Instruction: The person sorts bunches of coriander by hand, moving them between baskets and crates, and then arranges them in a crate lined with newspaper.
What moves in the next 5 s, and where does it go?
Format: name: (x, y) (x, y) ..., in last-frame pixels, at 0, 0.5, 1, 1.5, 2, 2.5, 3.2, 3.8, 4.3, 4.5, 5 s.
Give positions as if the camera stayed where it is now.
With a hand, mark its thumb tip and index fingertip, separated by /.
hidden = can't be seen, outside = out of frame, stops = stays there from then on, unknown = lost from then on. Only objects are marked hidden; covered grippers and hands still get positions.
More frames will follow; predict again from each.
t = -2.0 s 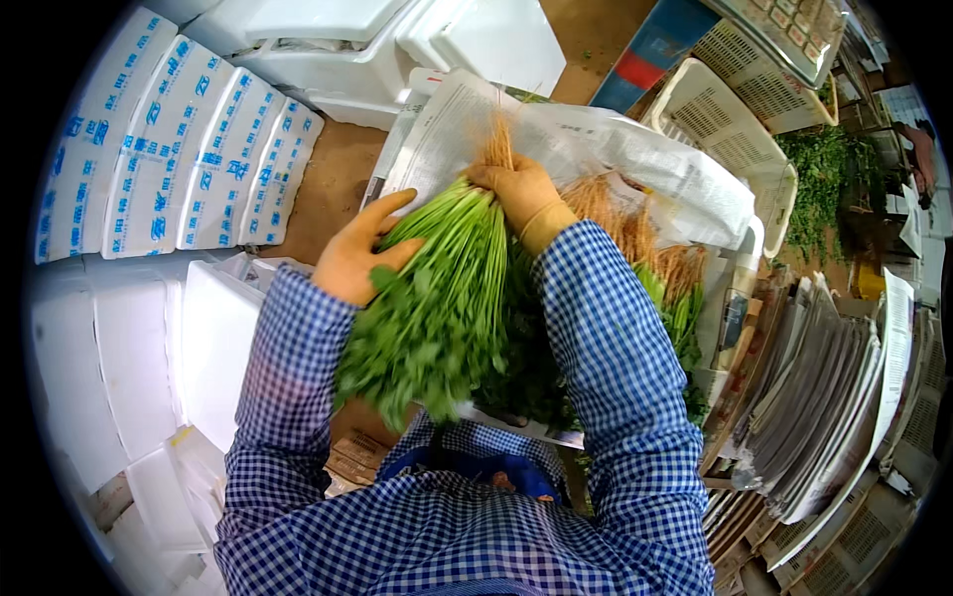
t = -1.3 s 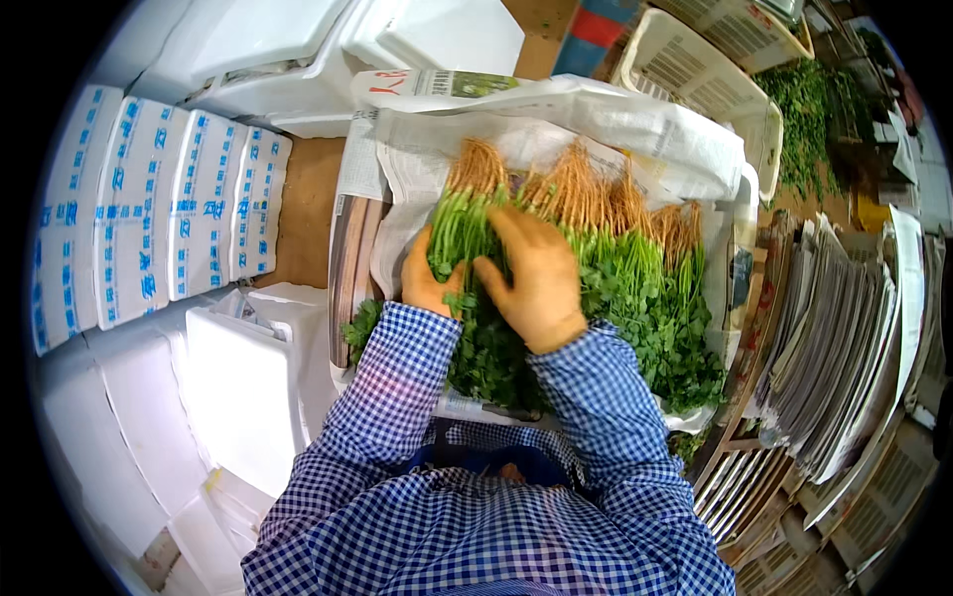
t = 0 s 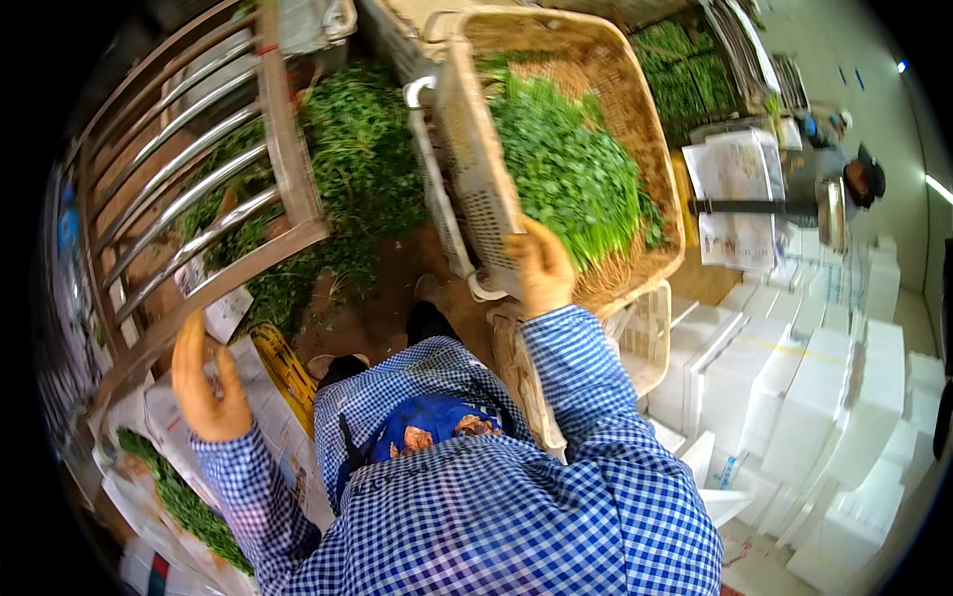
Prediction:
bunch of coriander with roots: hidden (560, 225) (557, 233) (553, 224) (559, 215) (565, 216) (565, 197) (549, 205) stops
left hand: (214, 357)/(194, 323) (476, 320)/(489, 288) (464, 339)/(478, 310) (459, 336)/(470, 308) (568, 330)/(566, 319) (582, 296)/(566, 299) (567, 238)/(580, 241) (561, 247)/(565, 254) (574, 255)/(572, 266) (580, 254)/(583, 263) (573, 258)/(574, 265)
right hand: (520, 244)/(519, 223) (588, 267)/(620, 245) (551, 296)/(598, 250) (566, 287)/(602, 245) (591, 265)/(616, 226) (599, 261)/(621, 224) (581, 277)/(597, 240) (580, 271)/(582, 259) (581, 295)/(588, 263) (626, 286)/(629, 267) (604, 262)/(618, 254)

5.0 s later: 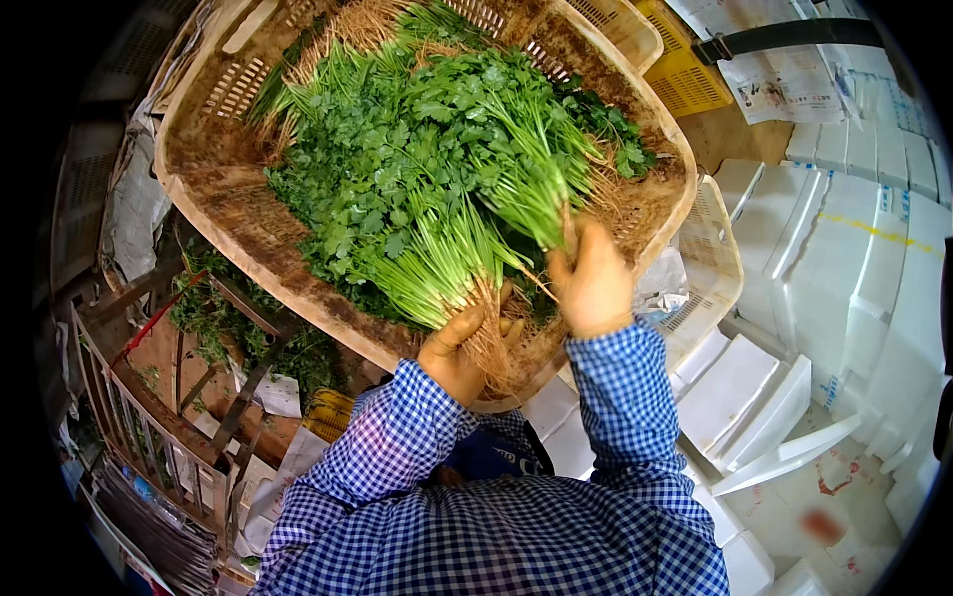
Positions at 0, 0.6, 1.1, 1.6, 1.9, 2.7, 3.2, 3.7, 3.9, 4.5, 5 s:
bunch of coriander with roots: (426, 231) (447, 221) (425, 179) (405, 209) (412, 173) hidden (151, 465) (156, 431) (160, 429) (164, 430) (179, 412)
left hand: (470, 309)/(499, 289) (470, 301)/(497, 284) (396, 295)/(463, 264) (401, 311)/(457, 273) (390, 269)/(444, 250) unknown
right hand: (555, 249)/(577, 222) (496, 359)/(495, 309) (530, 147)/(555, 109) (456, 285)/(476, 233) (429, 288)/(449, 247) (430, 272)/(456, 229) (462, 265)/(480, 219) (187, 430)/(153, 419) (186, 433)/(172, 408) (218, 481)/(218, 456) (77, 303)/(80, 293)

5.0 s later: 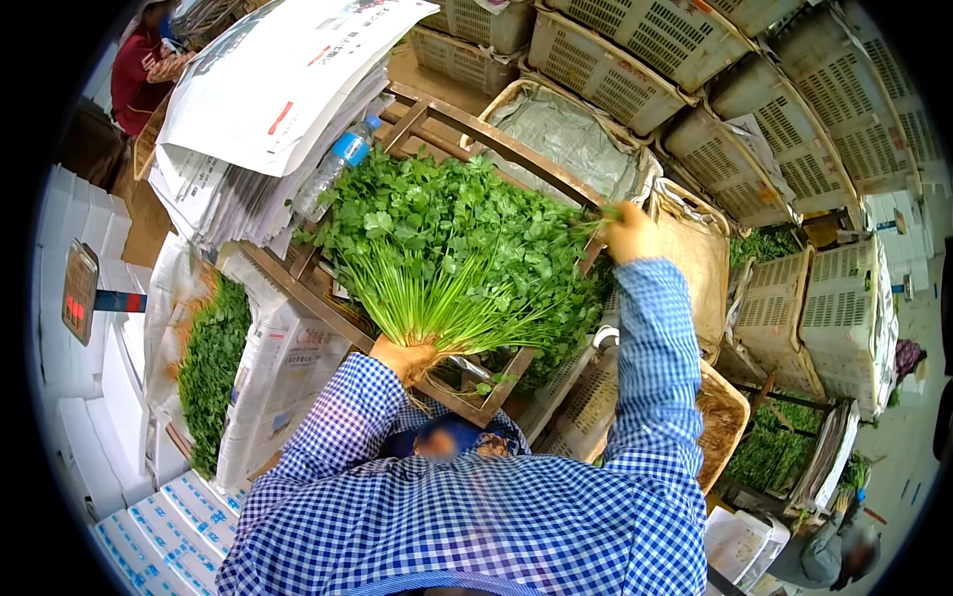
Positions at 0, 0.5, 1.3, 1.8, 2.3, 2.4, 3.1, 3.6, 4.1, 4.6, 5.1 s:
bunch of coriander with roots: (450, 268) (446, 268) (436, 266) (474, 194) (451, 305) (455, 301) (437, 312) (430, 314) (429, 302) (432, 296) (437, 293)
single coriander sprig: hidden hidden hidden hidden hidden hidden hidden hidden (573, 305) (550, 293) (489, 386)
left hand: (431, 348)/(432, 334) (432, 343)/(437, 330) (428, 376)/(433, 341) (334, 389)/(340, 348) (392, 291)/(377, 238) (402, 291)/(384, 243) (397, 296)/(373, 246) (383, 295)/(364, 238) (498, 375)/(531, 335) (492, 360)/(512, 324) (472, 384)/(486, 379)
right hand: (617, 221)/(615, 212) (617, 321)/(626, 306) (428, 339)/(406, 312) (517, 164)/(546, 150) (506, 206)/(518, 206) (534, 225)/(542, 224) (477, 319)/(513, 277) (599, 290)/(591, 290) (602, 300)/(583, 312) (584, 314)/(567, 315) (552, 387)/(534, 387)

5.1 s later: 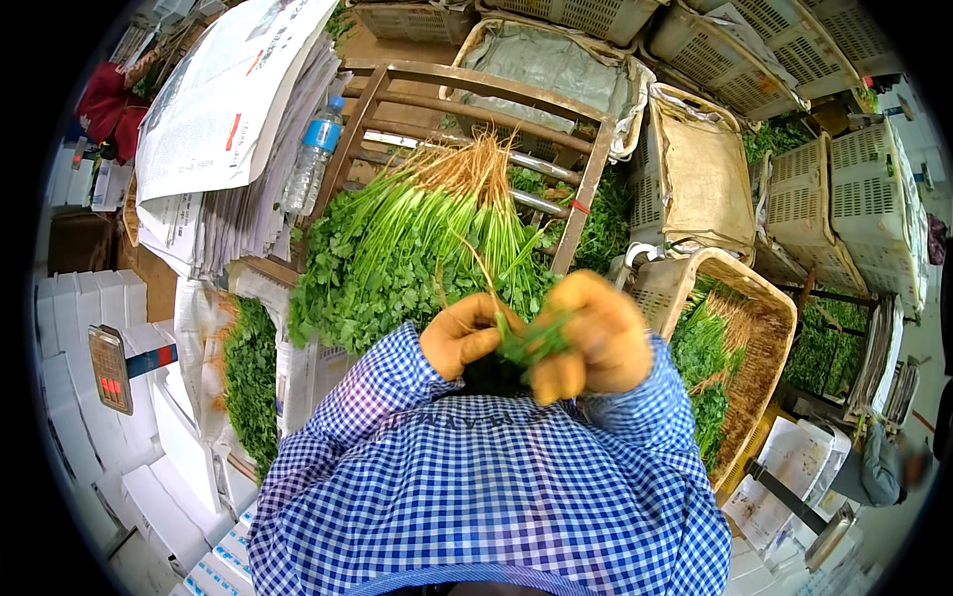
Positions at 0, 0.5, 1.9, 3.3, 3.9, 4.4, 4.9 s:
bunch of coriander with roots: (424, 246) (424, 246) (451, 259) stops
left hand: (494, 333)/(511, 324) (419, 216)/(424, 218) (442, 226)/(428, 184) (491, 227)/(503, 190) (489, 227)/(518, 205) (491, 222)/(516, 201) (484, 226)/(509, 204)
right hand: (572, 320)/(553, 323) (613, 223)/(623, 206) (576, 229)/(588, 203) (517, 215)/(517, 214) (525, 390)/(510, 384) (594, 298)/(594, 286) (646, 361)/(628, 364)

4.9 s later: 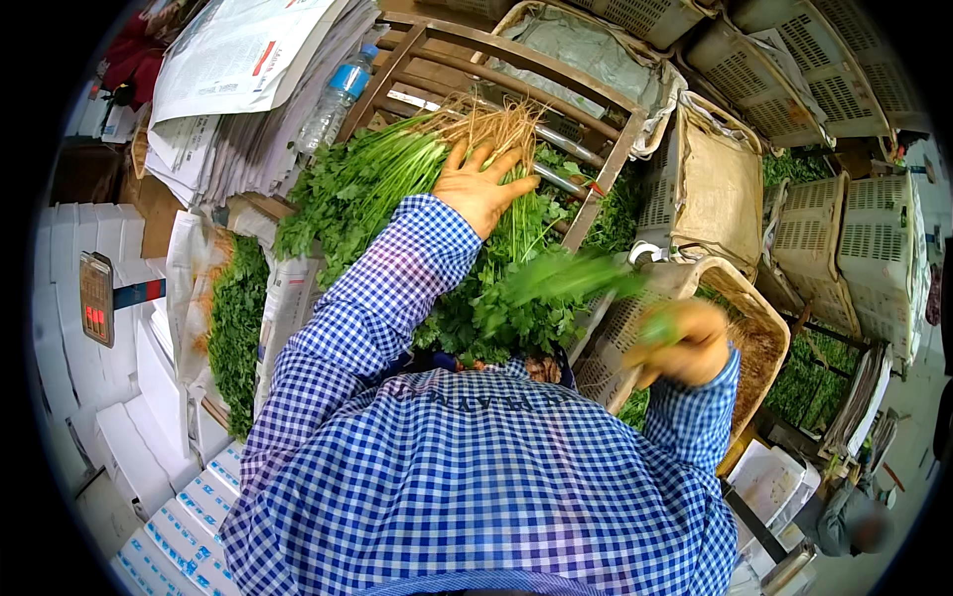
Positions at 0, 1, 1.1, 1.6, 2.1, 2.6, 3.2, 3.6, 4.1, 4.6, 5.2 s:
left hand: (504, 195)/(532, 178) (507, 195)/(534, 177) (508, 195)/(535, 177) (515, 199)/(547, 179) (514, 200)/(548, 182) (514, 202)/(551, 184) (520, 203)/(546, 174) (525, 204)/(556, 177) (517, 214)/(562, 205) (519, 217)/(569, 200) (463, 168)/(460, 114)
right hand: (657, 352)/(638, 352) (603, 211)/(634, 189) (593, 218)/(624, 193) (757, 238)/(745, 220) (573, 309)/(590, 300) (591, 375)/(608, 363) (586, 174)/(586, 174) (606, 163)/(597, 168) (671, 127)/(665, 128) (569, 153)/(572, 166) (550, 243)/(591, 224)

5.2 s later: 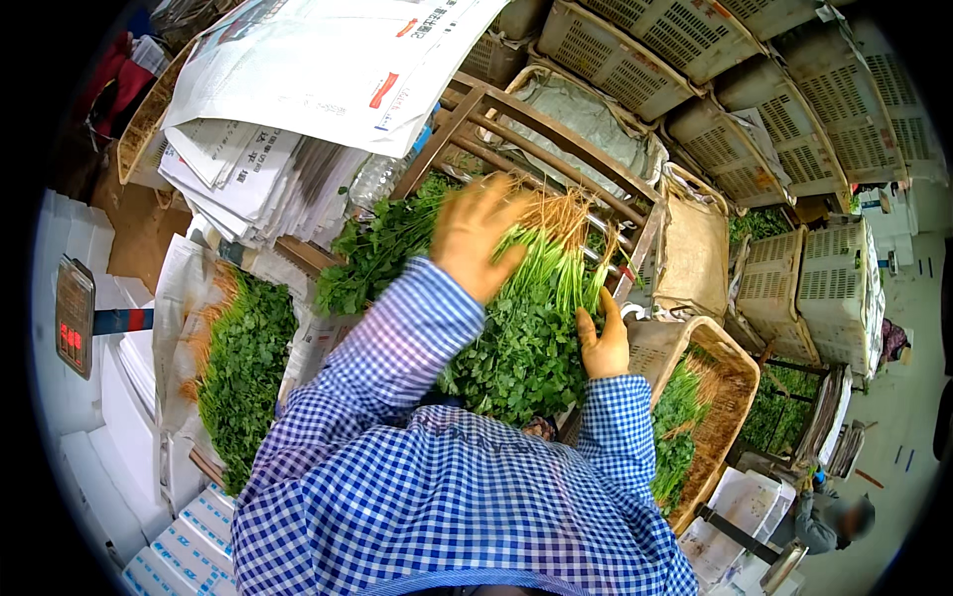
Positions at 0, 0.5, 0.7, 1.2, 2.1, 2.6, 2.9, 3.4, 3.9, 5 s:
bunch of coriander with roots: (503, 298) (493, 294) (491, 290) (496, 295) (510, 289) (271, 390) (254, 403) (264, 404) (269, 393) (245, 403)
left hand: (512, 243)/(514, 194) (475, 252)/(441, 216) (486, 280)/(456, 225) (472, 272)/(436, 229) (508, 274)/(468, 228) (250, 446)/(217, 419) (229, 425)/(214, 437) (243, 424)/(223, 432) (234, 430)/(219, 435) (272, 431)/(252, 404)
right hand: (576, 308)/(602, 289) (535, 293)/(570, 271) (507, 285)/(560, 268) (523, 308)/(576, 272) (550, 264)/(578, 241) (286, 428)/(265, 358) (227, 408)/(214, 361) (232, 406)/(222, 363) (266, 359)/(245, 333) (279, 312)/(244, 323)

